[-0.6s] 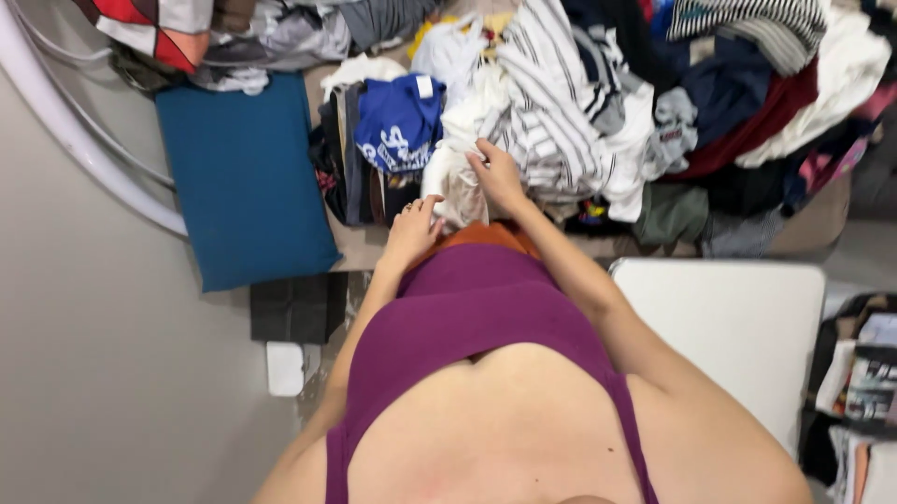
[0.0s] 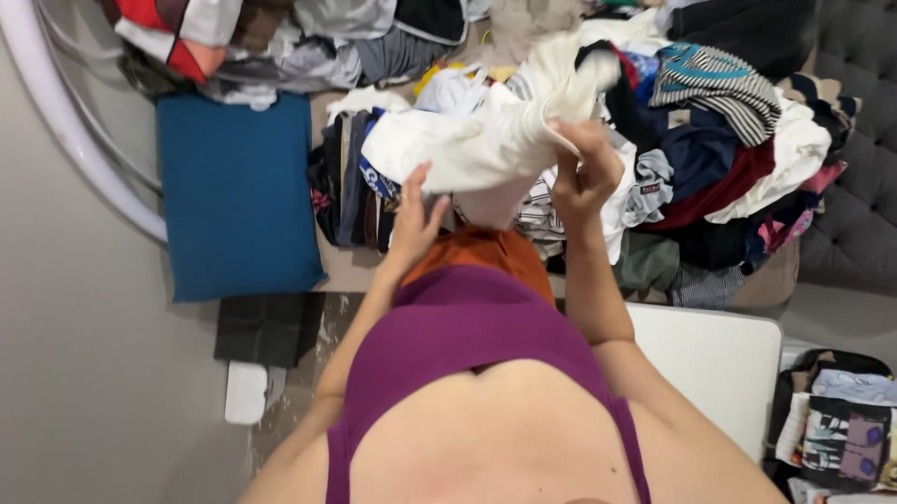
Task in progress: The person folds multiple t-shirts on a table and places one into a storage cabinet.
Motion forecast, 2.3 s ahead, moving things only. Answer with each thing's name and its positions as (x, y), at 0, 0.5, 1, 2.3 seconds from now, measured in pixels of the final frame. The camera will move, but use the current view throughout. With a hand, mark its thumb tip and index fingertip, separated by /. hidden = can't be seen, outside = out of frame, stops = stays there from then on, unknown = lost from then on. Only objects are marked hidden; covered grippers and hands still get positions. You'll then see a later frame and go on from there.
cream white garment: (540, 112) (570, 125) (662, 208) (691, 455)
white hemmed cloth: (413, 147) (417, 152) (427, 206) (667, 314)
left hand: (447, 195)/(427, 159) (452, 153)/(459, 134) (480, 237)/(497, 223) (746, 475)/(738, 477)
right hand: (561, 128)/(560, 117) (645, 95)/(642, 84) (779, 230)/(786, 203) (673, 436)/(658, 420)

